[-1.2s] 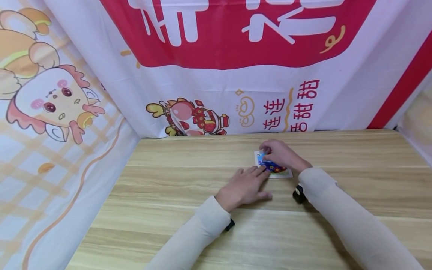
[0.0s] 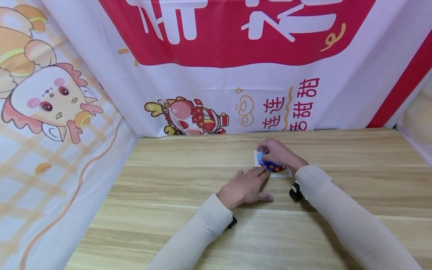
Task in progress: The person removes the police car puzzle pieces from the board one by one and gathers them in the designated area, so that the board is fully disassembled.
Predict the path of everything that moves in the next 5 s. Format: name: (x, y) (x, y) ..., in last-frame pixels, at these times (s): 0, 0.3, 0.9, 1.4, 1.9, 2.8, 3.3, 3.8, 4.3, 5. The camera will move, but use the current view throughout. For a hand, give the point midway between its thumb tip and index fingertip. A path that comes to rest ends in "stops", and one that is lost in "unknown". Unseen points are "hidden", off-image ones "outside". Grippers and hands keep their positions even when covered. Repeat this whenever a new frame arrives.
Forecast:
light blue corner puzzle piece: (261, 155) (261, 155) (261, 155) (261, 155) (261, 154) (261, 154) (261, 153) (261, 153) (266, 151) (289, 144)
right hand: (256, 155) (256, 155) (256, 155) (257, 156) (257, 155) (256, 154) (256, 153) (257, 151) (262, 149) (286, 140)

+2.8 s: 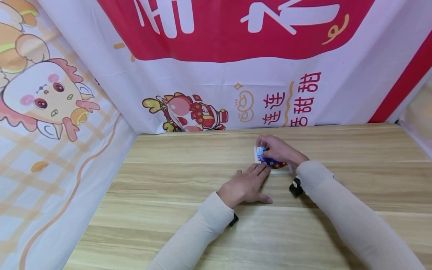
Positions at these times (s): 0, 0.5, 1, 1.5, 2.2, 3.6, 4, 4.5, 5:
light blue corner puzzle piece: (261, 151) (261, 150) (261, 150) (266, 148) (290, 140) (302, 137) stops
right hand: (256, 151) (256, 150) (257, 148) (262, 145) (286, 137) (299, 135) stops

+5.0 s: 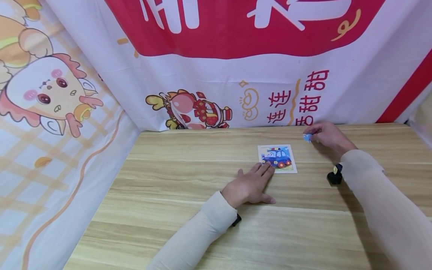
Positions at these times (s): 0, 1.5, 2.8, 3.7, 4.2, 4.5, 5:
right hand: (304, 136) (270, 142) (266, 149) stops

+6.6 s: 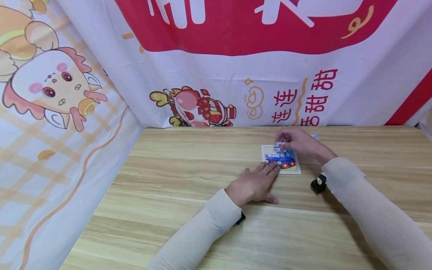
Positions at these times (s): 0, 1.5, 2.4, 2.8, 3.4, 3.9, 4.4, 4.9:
puzzle piece with police siren: (279, 146) (297, 140) (321, 136) (329, 138) stops
right hand: (274, 144) (292, 137) (320, 133) (329, 134) stops

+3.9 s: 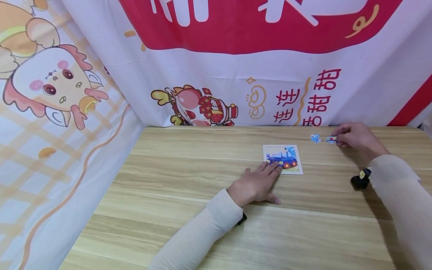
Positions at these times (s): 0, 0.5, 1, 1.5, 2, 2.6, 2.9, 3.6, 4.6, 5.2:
right hand: (332, 136) (331, 137) (331, 136) (332, 136) (328, 133) (307, 134) (297, 138) (285, 147) (285, 152) (285, 153)

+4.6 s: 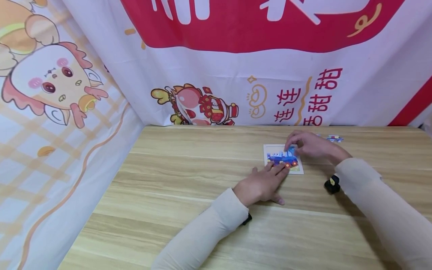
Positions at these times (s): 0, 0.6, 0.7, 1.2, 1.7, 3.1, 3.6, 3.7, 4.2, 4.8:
blue sky and window puzzle piece: (292, 151) (292, 151) (292, 151) (291, 151) (292, 150) (291, 149) (291, 148) (291, 148) (301, 143) (324, 137)
right hand: (285, 152) (286, 152) (286, 152) (285, 152) (285, 152) (284, 149) (283, 146) (284, 146) (294, 141) (317, 135)

